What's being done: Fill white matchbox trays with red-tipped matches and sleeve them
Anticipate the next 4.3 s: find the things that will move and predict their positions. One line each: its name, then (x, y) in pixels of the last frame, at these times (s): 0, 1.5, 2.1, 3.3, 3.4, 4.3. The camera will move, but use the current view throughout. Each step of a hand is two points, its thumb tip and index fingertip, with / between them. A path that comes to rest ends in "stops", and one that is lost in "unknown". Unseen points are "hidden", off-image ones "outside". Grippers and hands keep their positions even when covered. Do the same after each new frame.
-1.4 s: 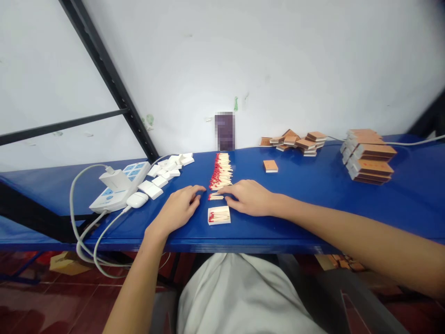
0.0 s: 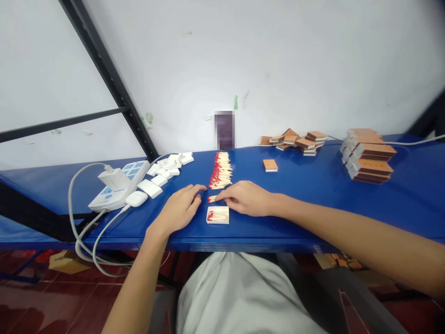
right hand: (226, 200)/(213, 203) (226, 200)/(212, 202) (226, 199)/(213, 200) (229, 193)/(218, 190) stops

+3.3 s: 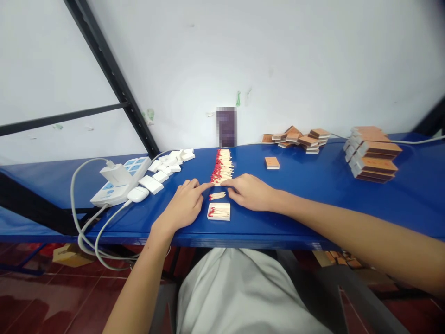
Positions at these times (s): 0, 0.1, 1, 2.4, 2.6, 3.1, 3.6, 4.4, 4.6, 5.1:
left hand: (202, 194)/(215, 184) (201, 194)/(215, 185) (203, 194)/(214, 188) (205, 193)/(213, 193) (206, 193)/(213, 193) (203, 193)/(211, 190) (205, 193)/(216, 188) (205, 192)/(215, 190) (210, 193)/(216, 192) (214, 194)/(216, 196)
right hand: (230, 190)/(219, 187) (230, 189)/(219, 186) (229, 191)/(220, 188) (230, 192)/(222, 190) (230, 193)/(222, 191) (228, 194)/(219, 190) (229, 194)/(218, 190) (227, 194)/(219, 190) (223, 194)/(218, 193) (224, 194)/(221, 197)

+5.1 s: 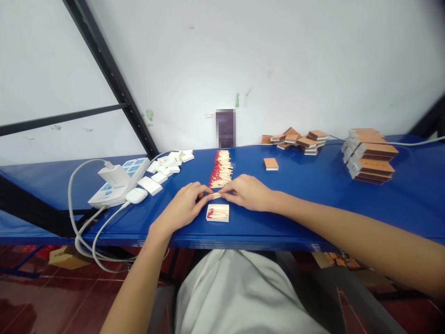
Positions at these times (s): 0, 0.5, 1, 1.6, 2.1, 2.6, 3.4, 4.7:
right hand: (224, 195)/(220, 198) (220, 196)/(218, 196) (220, 195)/(220, 197) (218, 196)/(221, 199) (219, 195)/(222, 197) (220, 195)/(223, 197) (220, 193)/(223, 197) (225, 211)/(229, 212)

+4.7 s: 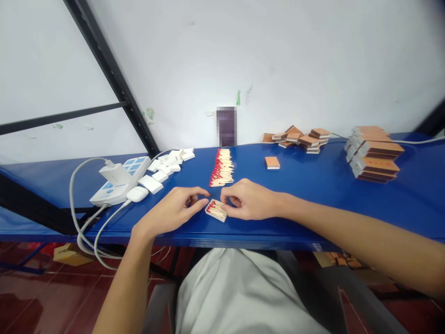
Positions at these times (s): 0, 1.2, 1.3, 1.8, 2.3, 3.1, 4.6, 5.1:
left hand: (209, 201)/(211, 200) (222, 214)/(217, 210) (222, 213)/(217, 210) (221, 213)/(213, 207) (221, 205)/(220, 192) (208, 192)/(211, 189) (209, 192)/(214, 186) (209, 192)/(214, 189)
right hand: (225, 209)/(229, 211) (223, 206)/(223, 203) (224, 206)/(223, 203) (224, 204)/(223, 202) (230, 182)/(230, 186) (231, 184)/(231, 185) (225, 187)/(225, 191) (234, 192)/(219, 193)

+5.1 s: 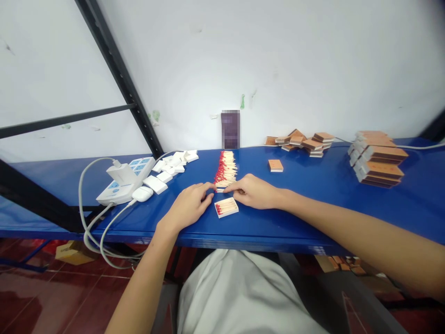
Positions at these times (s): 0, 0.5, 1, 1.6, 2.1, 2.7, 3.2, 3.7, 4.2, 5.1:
right hand: (237, 193)/(222, 195) (237, 193)/(219, 187) (236, 192)/(220, 186) (235, 192)/(221, 186) (235, 192)/(221, 187) (236, 193)/(221, 186) (235, 193)/(223, 190) (235, 193)/(229, 192) (235, 195)/(231, 195) (226, 199)/(225, 194)

